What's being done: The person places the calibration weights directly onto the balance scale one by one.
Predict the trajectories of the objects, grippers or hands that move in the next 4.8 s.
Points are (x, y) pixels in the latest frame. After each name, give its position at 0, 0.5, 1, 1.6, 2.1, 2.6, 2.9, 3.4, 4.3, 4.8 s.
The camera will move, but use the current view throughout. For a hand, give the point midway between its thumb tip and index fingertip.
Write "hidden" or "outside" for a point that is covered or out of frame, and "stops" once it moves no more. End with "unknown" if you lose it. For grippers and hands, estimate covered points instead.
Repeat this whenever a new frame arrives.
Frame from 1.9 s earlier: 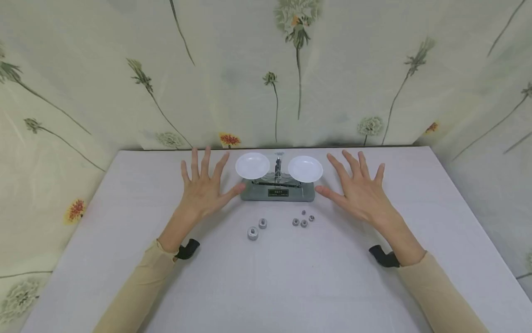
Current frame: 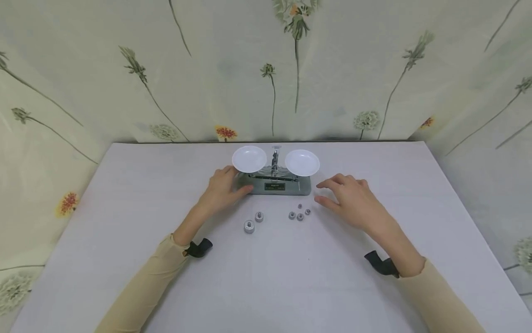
small steel calibration weight: (308, 212) (308, 212) (308, 212) (307, 212) (307, 211) (307, 211) (310, 209) (315, 204) (321, 187) (322, 177)
right hand: (326, 193) (320, 203) (318, 207) (315, 212) (314, 212) (313, 211) (316, 210) (322, 204) (328, 188) (327, 179)

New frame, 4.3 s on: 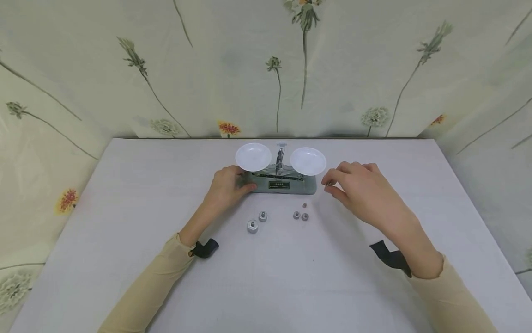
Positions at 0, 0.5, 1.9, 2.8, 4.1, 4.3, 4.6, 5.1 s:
small steel calibration weight: (328, 187) (329, 176) (317, 164) (314, 162) stops
right hand: (335, 188) (335, 178) (322, 168) stops

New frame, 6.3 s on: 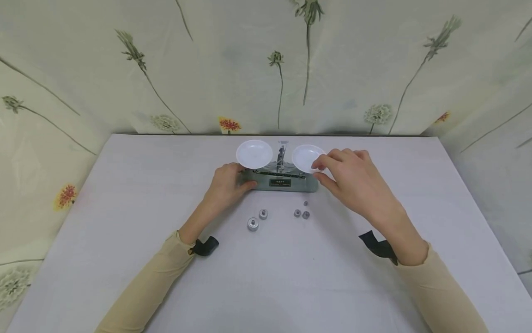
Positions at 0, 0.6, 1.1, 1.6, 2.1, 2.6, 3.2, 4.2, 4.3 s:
right hand: (326, 174) (323, 180) (323, 186) (317, 194) (314, 199) stops

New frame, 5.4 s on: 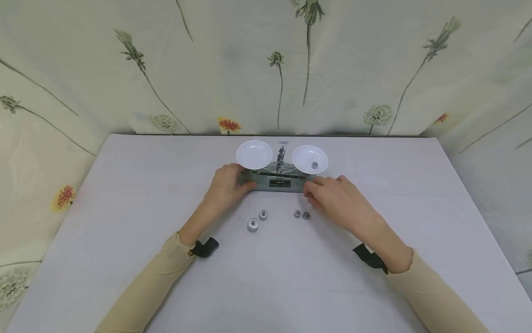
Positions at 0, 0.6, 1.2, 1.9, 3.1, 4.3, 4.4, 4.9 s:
tiny steel calibration weight: (309, 197) (310, 192) (312, 188) (312, 181) (312, 165) (307, 164) stops
right hand: (318, 198) (318, 196) (319, 192) (320, 184) (321, 167) (317, 166) stops

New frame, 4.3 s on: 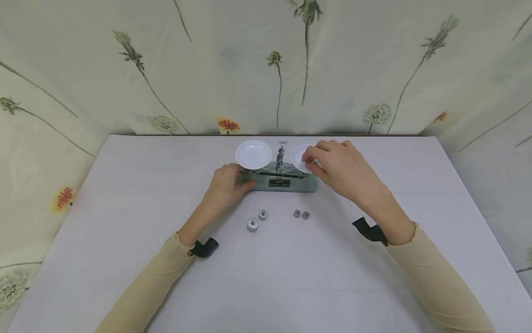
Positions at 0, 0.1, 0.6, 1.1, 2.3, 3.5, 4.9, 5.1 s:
right hand: (317, 166) (316, 165) (314, 165) (315, 166) (317, 169) (307, 203) (307, 213) (307, 213)

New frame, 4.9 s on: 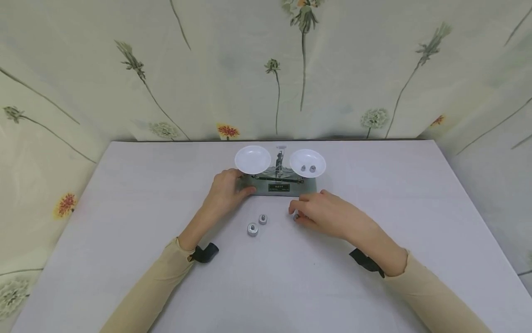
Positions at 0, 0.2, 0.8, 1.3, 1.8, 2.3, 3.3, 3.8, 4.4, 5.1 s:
medium steel calibration weight: (295, 217) (295, 217) (296, 217) (295, 217) (295, 217) (295, 217) (297, 211) (300, 206) (304, 200) (310, 193)
right hand: (306, 217) (306, 217) (306, 218) (305, 218) (306, 218) (305, 218) (309, 212) (311, 208) (315, 204) (319, 197)

